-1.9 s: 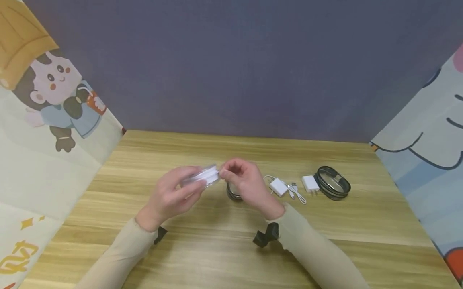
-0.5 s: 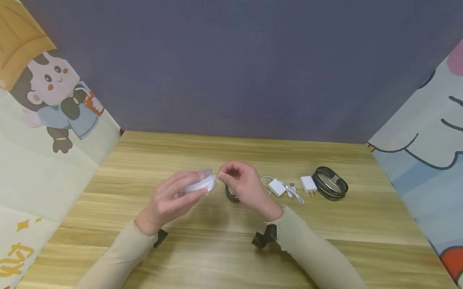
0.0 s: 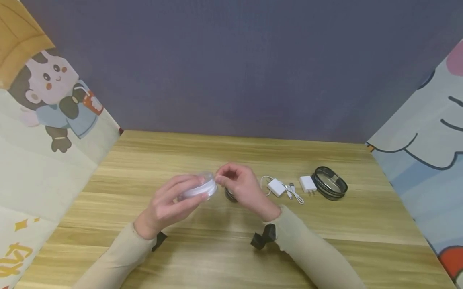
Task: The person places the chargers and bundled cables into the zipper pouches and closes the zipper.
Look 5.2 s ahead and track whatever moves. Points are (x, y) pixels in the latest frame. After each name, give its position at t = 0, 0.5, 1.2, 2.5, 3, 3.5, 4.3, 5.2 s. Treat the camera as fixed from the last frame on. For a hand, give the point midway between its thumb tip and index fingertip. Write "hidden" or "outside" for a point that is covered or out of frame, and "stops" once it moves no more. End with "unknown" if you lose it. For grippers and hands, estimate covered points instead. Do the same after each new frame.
white-trimmed clear zipper pouch: (197, 188) (195, 185) (186, 175) (180, 180) (180, 180) (180, 182) hidden (180, 181)
black-trimmed clear zipper pouch: (233, 192) (233, 192) (233, 192) (233, 192) (233, 192) (233, 192) (233, 192) (233, 182)
left hand: (204, 197) (203, 193) (196, 181) (185, 167) (184, 167) (182, 166) (213, 167) (238, 178)
right hand: (216, 179) (219, 177) (236, 174) (283, 170) (287, 172) (288, 175) (290, 179) (292, 175)

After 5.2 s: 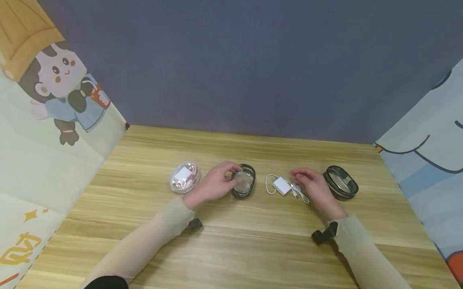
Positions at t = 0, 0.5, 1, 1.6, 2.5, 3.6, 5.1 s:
short white cable: (269, 182) (269, 182) (268, 184) (266, 186) (267, 186) (274, 170) (255, 171)
white charger: (282, 186) (282, 186) (282, 192) (279, 197) stops
right hand: (297, 174) (293, 176) (281, 176) (282, 184) (283, 184) (287, 166) (263, 168)

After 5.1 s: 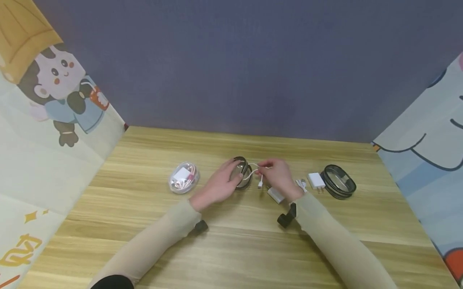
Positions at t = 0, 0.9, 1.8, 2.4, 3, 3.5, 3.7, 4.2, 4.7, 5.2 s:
short white cable: (253, 171) (251, 177) (249, 176) (248, 183) (243, 184) hidden hidden hidden hidden (244, 179)
right hand: (261, 168) (257, 178) (253, 177) (247, 177) (247, 181) (245, 183) (246, 183) (247, 178) (260, 176) (273, 188)

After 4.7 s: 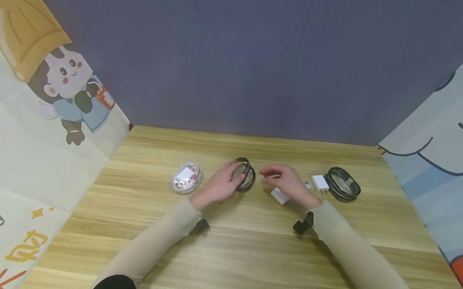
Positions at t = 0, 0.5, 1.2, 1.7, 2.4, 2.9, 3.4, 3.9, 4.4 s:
white charger: (280, 196) (280, 195) (282, 195) (280, 195) (276, 186) (268, 175) (253, 174) (247, 174) (246, 177)
right hand: (264, 177) (276, 190) (281, 198) (280, 197) (276, 187) (269, 176) (255, 175) (249, 177) (249, 178)

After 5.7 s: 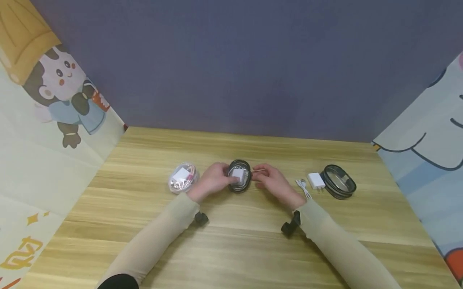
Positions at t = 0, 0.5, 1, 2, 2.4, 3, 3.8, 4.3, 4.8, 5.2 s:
short white cable: (245, 177) (244, 175) (241, 169) (240, 163) (240, 164) hidden hidden hidden hidden (245, 171)
left hand: (237, 174) (239, 172) (236, 171) (245, 172) (246, 173) (245, 177) (244, 174) (241, 172) (242, 172) (238, 172)
right hand: (255, 173) (257, 172) (257, 168) (252, 172) (254, 174) (258, 168) (240, 181) (248, 177) (249, 182) (252, 183)

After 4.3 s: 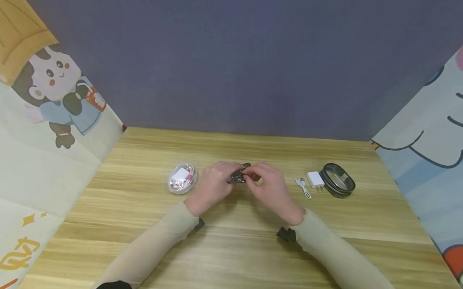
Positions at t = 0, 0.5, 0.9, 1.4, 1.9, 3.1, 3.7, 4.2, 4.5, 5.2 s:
black-trimmed clear zipper pouch: (239, 173) (239, 174) (239, 174) (238, 175) (238, 177) (241, 184) (241, 185) (238, 183) stops
left hand: (240, 173) (241, 173) (236, 172) (235, 171) (236, 175) (241, 183) stops
right hand: (246, 177) (248, 182) (251, 183) (256, 181) (259, 181) (262, 178) (264, 178) (266, 179) (265, 178) (261, 179)

